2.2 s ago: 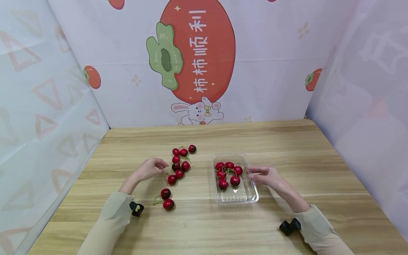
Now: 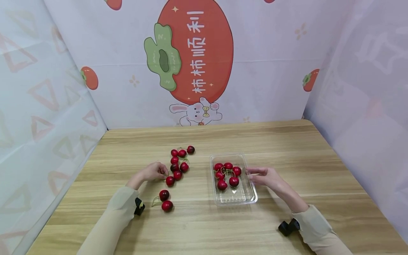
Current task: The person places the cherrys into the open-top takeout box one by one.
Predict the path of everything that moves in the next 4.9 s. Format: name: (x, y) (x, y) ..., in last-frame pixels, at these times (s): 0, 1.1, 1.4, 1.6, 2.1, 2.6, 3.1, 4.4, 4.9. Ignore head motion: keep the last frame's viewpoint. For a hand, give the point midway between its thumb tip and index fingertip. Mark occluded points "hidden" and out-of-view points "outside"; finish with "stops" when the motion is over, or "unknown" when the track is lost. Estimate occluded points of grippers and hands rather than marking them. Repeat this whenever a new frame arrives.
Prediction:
pair of red cherries: (174, 178) (174, 179) (175, 177) (176, 177) (178, 174) (184, 170) (191, 169) (211, 168) (217, 171)
left hand: (165, 178) (164, 177) (164, 176) (165, 175) (167, 173) (172, 170) (179, 167) (199, 166) (207, 169)

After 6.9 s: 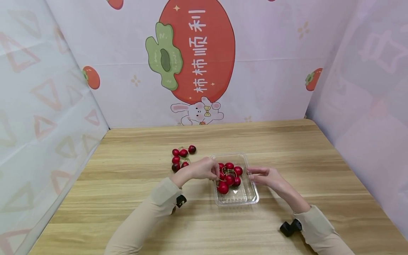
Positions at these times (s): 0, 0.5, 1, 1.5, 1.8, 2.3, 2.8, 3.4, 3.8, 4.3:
pair of red cherries: (226, 184) (227, 186) (234, 195) stops
left hand: (218, 180) (220, 182) (218, 177) (210, 171) (205, 166) (198, 157) (190, 149) (184, 145) stops

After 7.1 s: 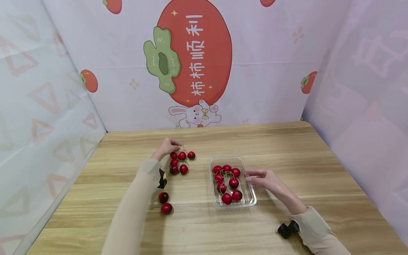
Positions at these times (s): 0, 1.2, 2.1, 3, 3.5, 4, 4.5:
pair of red cherries: (187, 155) (190, 155) (198, 155) (212, 159) (220, 164) (226, 167) (230, 169)
left hand: (181, 147) (182, 147) (189, 146) (204, 148) (214, 152) (220, 155) (223, 159)

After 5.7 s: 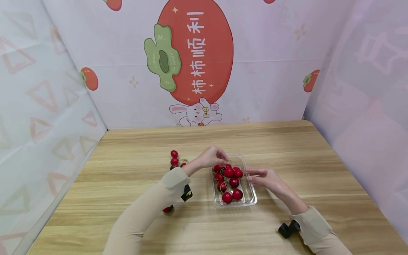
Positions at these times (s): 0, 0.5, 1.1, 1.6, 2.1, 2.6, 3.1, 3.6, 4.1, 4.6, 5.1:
left hand: (228, 163) (228, 165) (226, 163) (221, 160) (214, 159) (205, 156) (197, 154) (192, 155) (188, 157) (186, 159) (186, 161)

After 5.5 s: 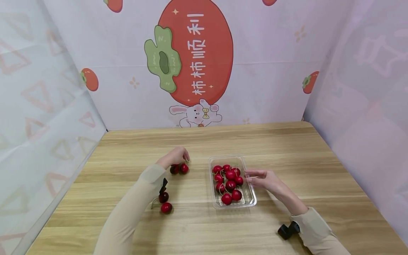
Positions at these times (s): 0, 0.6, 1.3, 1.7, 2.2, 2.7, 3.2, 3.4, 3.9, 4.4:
pair of red cherries: (179, 169) (179, 169) (179, 171) (180, 172) (182, 173) (183, 170) (187, 169) (189, 167) (194, 166) (201, 166)
left hand: (186, 162) (187, 163) (186, 163) (185, 162) (185, 163) (186, 163) (189, 160) (190, 158) (197, 156) (205, 157)

